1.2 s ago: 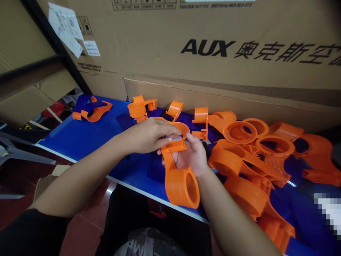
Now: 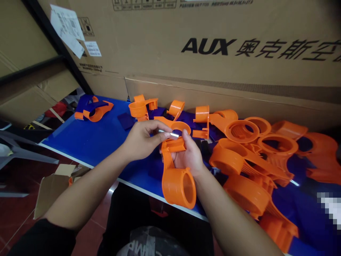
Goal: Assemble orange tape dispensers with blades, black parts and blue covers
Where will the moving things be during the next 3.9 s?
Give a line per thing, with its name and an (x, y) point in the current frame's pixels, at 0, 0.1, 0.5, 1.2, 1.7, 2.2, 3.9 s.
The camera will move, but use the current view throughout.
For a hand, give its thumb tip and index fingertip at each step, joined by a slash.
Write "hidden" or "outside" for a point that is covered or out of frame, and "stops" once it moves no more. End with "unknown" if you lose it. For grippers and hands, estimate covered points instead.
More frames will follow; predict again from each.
orange dispenser with blue cover: (99, 110) (99, 110) (99, 110) (99, 109) (99, 109) (97, 119) (97, 116)
left hand: (169, 133)/(171, 132) (173, 135)/(173, 134) (172, 134)/(170, 136) (126, 109)/(119, 99) (102, 109)/(98, 100) (98, 136)/(86, 120) unknown
right hand: (181, 125)/(163, 134) (182, 124)/(164, 133) (179, 125)/(164, 131) (175, 127)/(164, 136) (177, 125)/(165, 134) (177, 128)/(167, 136) (173, 127)/(164, 135)

